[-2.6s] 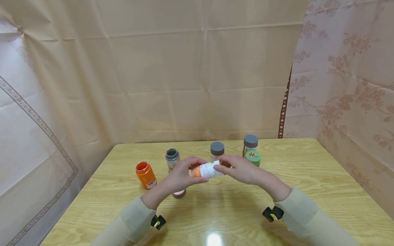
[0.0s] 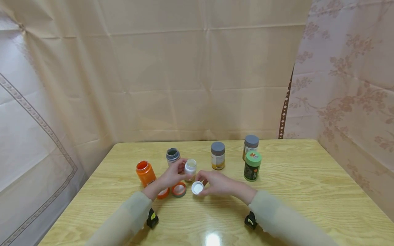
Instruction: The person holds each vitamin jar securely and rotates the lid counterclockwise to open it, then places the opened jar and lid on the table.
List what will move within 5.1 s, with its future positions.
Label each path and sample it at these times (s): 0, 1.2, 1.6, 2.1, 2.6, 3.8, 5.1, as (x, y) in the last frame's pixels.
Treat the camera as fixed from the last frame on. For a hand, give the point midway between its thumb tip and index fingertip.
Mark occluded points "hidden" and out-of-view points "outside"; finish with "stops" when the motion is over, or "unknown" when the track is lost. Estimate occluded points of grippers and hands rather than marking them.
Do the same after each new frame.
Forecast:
small white cap: (198, 188) (195, 195) stops
left hand: (192, 169) (191, 169) (190, 166) (186, 167) (185, 168) (177, 180) (188, 165)
right hand: (197, 189) (196, 195) (202, 189) (214, 181) (225, 168) (220, 153) (218, 151)

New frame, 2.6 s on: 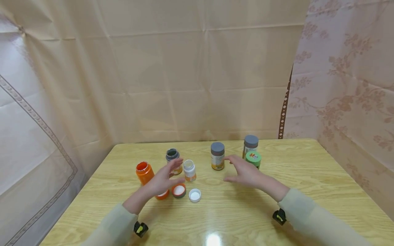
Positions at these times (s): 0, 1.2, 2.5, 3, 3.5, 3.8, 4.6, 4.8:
gray vitamin jar with white and yellow label: (217, 160) (218, 159) (219, 158) (231, 152) (238, 160) (238, 163) (236, 166) (235, 166)
gray lid with orange rim: (217, 148) (217, 148) (215, 144) (220, 143) (224, 156) (223, 160) (222, 164) (221, 163)
left hand: (185, 168) (176, 181) (187, 166) (199, 159) (215, 157) (221, 157) (224, 163) (224, 162)
right hand: (224, 168) (220, 154) (217, 151) (227, 151) (234, 161) (234, 164) (231, 168) (231, 168)

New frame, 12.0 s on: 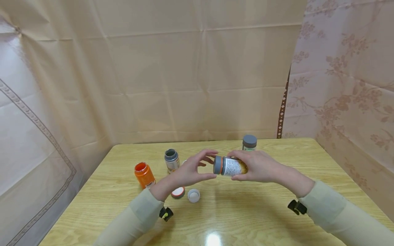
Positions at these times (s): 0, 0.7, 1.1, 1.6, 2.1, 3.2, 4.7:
gray vitamin jar with white and yellow label: (234, 167) (234, 167) (234, 167) (233, 167) (233, 167) (232, 166) (213, 152)
gray lid with orange rim: (218, 165) (218, 165) (217, 165) (217, 165) (216, 165) (213, 163) (184, 166)
left hand: (218, 164) (218, 163) (218, 166) (218, 165) (218, 164) (214, 163) (188, 166)
right hand: (230, 169) (230, 169) (230, 169) (228, 169) (229, 169) (228, 168) (212, 154)

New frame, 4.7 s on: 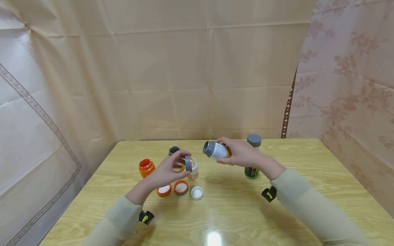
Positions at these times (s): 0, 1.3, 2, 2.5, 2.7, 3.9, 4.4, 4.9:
gray vitamin jar with white and yellow label: (217, 150) (211, 156) (213, 158) stops
gray lid with orange rim: (188, 163) (210, 181) (212, 184) stops
left hand: (192, 164) (212, 182) (214, 185) (213, 186) (212, 186) (203, 179) (198, 177) (194, 179)
right hand: (216, 153) (209, 156) (211, 155) (213, 156) (213, 157) (228, 143) (250, 144) (255, 155)

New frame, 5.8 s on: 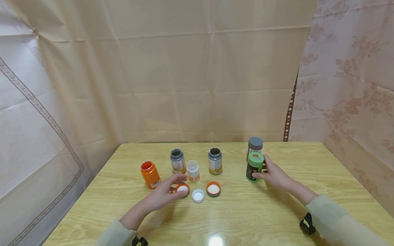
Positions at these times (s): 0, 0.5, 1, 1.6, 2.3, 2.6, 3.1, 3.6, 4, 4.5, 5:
left hand: (188, 184) (192, 180) (205, 174) (219, 164) (232, 161) (235, 165) (238, 168) stops
right hand: (255, 163) (256, 159) (254, 161) (251, 163) (248, 167) stops

